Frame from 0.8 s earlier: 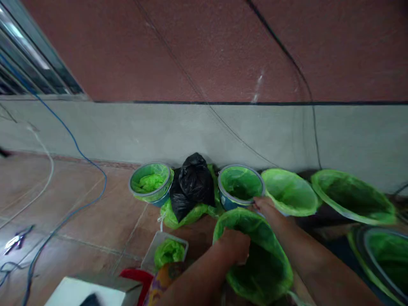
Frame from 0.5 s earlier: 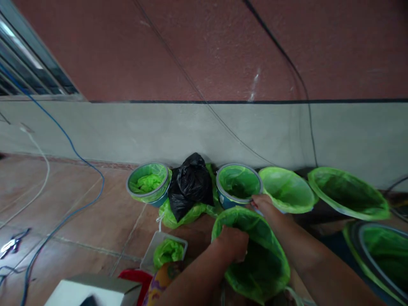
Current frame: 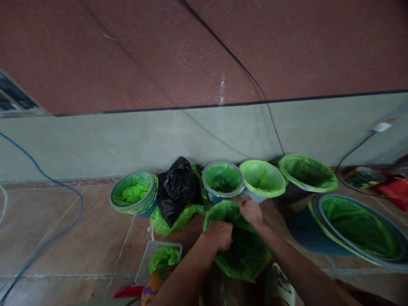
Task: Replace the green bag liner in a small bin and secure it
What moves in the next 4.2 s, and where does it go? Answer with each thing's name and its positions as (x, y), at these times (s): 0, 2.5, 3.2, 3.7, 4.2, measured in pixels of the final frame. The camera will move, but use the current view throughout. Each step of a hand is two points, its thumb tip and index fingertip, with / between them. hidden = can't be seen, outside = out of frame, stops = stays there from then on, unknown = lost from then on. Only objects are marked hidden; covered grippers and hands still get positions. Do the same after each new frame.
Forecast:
gray plastic bin ring: (361, 228) hidden (297, 248) (270, 239) (261, 239)
small bin with green bag liner: (237, 239) (253, 235) (250, 239) stops
left hand: (233, 242)/(232, 235) (238, 231)/(237, 220) (217, 198)/(216, 201) (222, 210)/(221, 213) (221, 221)/(213, 218)

